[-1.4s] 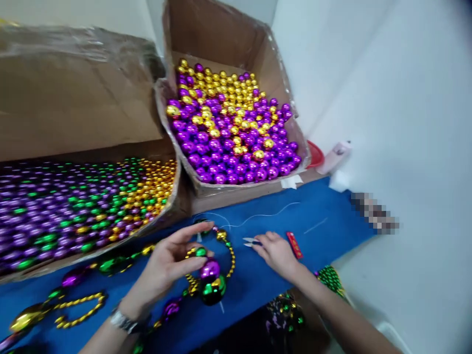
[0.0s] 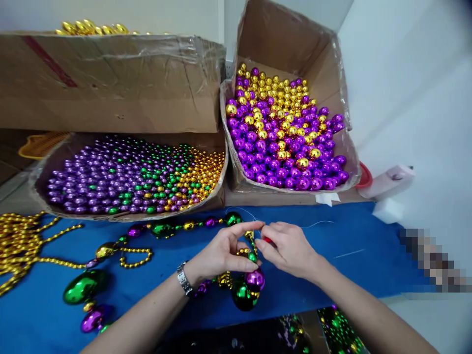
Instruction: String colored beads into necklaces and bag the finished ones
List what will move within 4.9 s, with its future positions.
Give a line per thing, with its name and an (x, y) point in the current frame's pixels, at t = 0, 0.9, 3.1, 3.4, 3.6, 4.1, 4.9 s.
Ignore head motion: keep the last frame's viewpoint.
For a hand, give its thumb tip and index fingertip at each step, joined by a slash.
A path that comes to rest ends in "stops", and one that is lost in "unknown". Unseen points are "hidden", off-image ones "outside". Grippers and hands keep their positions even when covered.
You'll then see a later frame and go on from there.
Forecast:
large green, purple and gold bead necklace: (240, 275) (240, 277) hidden outside hidden hidden hidden
red lighter: (267, 240) (263, 244) outside outside (328, 277) (302, 260) (302, 260)
white thread: (280, 223) (280, 223) (280, 223) (280, 223) (280, 223) (280, 223) (261, 232)
right hand: (258, 241)/(265, 246) (254, 251)/(263, 244) outside unknown

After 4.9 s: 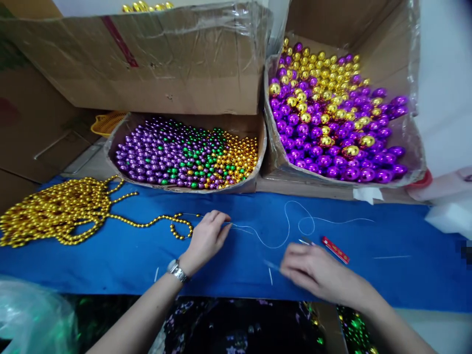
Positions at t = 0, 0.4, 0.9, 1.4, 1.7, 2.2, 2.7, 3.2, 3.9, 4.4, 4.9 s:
long gold bead strand: (140, 224) (140, 224) (141, 225) (137, 225) (135, 226) (133, 226) (130, 228) (129, 229) (130, 229) (129, 232) (135, 234)
white thread: (289, 218) (299, 214) (302, 209) (298, 212) (298, 213) (298, 213) (302, 224) (302, 224) (303, 223) (304, 223) (301, 226)
left hand: (231, 227)/(232, 225) (244, 233)/(246, 229) (246, 229)/(245, 231) (233, 221)/(229, 225) (231, 224)/(224, 209) (236, 235)/(228, 207) (238, 231)/(240, 232) (236, 231)/(234, 240) (238, 234)/(242, 238) (239, 234)/(237, 245) (230, 245)/(231, 246)
right hand: (285, 268)/(285, 275) (253, 228)/(251, 224) (275, 215)/(274, 219) (239, 248)/(236, 250) (241, 246)/(239, 244) (243, 235)/(244, 243) (241, 245)/(235, 246) (248, 231)/(244, 235) (244, 237)/(237, 234) (271, 211)/(263, 214) (236, 246)/(223, 236)

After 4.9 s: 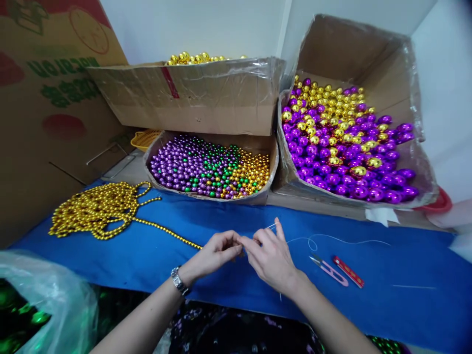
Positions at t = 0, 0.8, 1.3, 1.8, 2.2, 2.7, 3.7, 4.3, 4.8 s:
pink thread snips: (330, 271) (330, 271) (330, 271) (330, 271) (330, 271) (330, 271) (330, 271) (336, 264) (274, 232)
long gold bead strand: (166, 230) (144, 240) (153, 246) (148, 244) (146, 246) (148, 232) hidden (164, 211) (178, 237)
short gold bead strand: hidden hidden hidden hidden hidden hidden (297, 221) (317, 221) (317, 221)
white thread: (312, 241) (271, 258) (305, 248) (292, 247) (290, 245) (333, 242) (352, 223) (355, 235) (355, 235)
left hand: (245, 248)/(245, 250) (175, 271)/(178, 274) (180, 278)/(177, 277) (175, 275)/(174, 275) (171, 276)/(173, 276) (193, 240)/(192, 243) unknown
right hand: (250, 250)/(239, 239) (295, 275)/(294, 271) (286, 285)/(287, 288) (286, 292)/(287, 293) (286, 293)/(287, 293) (298, 239)/(299, 241) (352, 234)/(352, 228) (332, 265)/(324, 257) (271, 237)/(272, 229)

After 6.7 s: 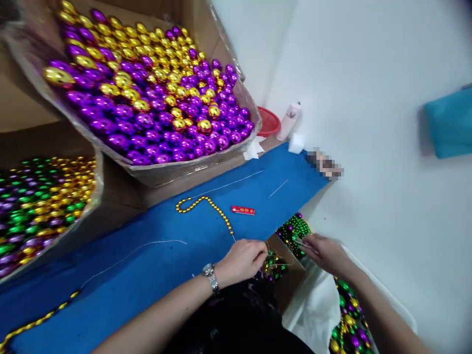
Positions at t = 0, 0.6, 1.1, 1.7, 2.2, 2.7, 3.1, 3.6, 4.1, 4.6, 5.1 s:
pink thread snips: (304, 245) (283, 241) (284, 239) (288, 244) (264, 268) (264, 265) (294, 255) (257, 198) (246, 200) stops
short gold bead strand: (206, 200) (216, 198) (218, 196) (223, 199) (222, 199) (220, 199) (218, 199) (208, 199) (199, 197) (194, 200) (194, 200)
white thread: (232, 183) (244, 180) (247, 180) (250, 182) (252, 185) (249, 184) (248, 185) (234, 180) (224, 180) (214, 184) (214, 184)
long thin needle: (279, 188) (279, 188) (279, 188) (279, 188) (279, 188) (279, 188) (279, 188) (279, 188) (255, 202) (214, 226) (210, 230)
left hand: (266, 253)/(266, 262) (275, 237)/(276, 245) (267, 232)/(266, 238) (278, 242)/(278, 249) (257, 232)/(257, 235) (245, 230)/(245, 231) (231, 227)/(230, 229) (191, 229)/(192, 230) (184, 231)/(188, 231) (198, 233)/(199, 232) (196, 234)/(199, 232)
right hand: (299, 246)/(301, 249) (284, 242)/(281, 242) (284, 244)/(281, 240) (287, 248)/(284, 247) (258, 272)/(257, 267) (260, 270)/(260, 264) (292, 256)/(291, 250) (256, 205)/(255, 195) (273, 196)/(272, 189) (222, 235)/(216, 236) (219, 239)/(210, 242)

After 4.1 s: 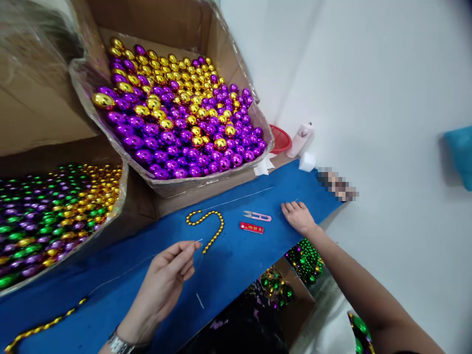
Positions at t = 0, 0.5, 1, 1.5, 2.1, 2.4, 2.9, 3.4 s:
long thin needle: (268, 219) (221, 243) (217, 246) (217, 248) stops
left hand: (197, 246)/(200, 246) (210, 249)/(211, 248) (208, 250)/(210, 248) (209, 250)/(210, 249) (209, 251)/(211, 248) (208, 251)/(210, 249) (210, 252)/(212, 249) (212, 253)/(212, 251)
right hand: (284, 213)/(283, 207) (233, 253)/(226, 253) (230, 257)/(220, 259) (230, 258)/(219, 261) (229, 259)/(220, 264) (230, 258)/(220, 261) (228, 261)/(221, 267) (229, 261)/(222, 269)

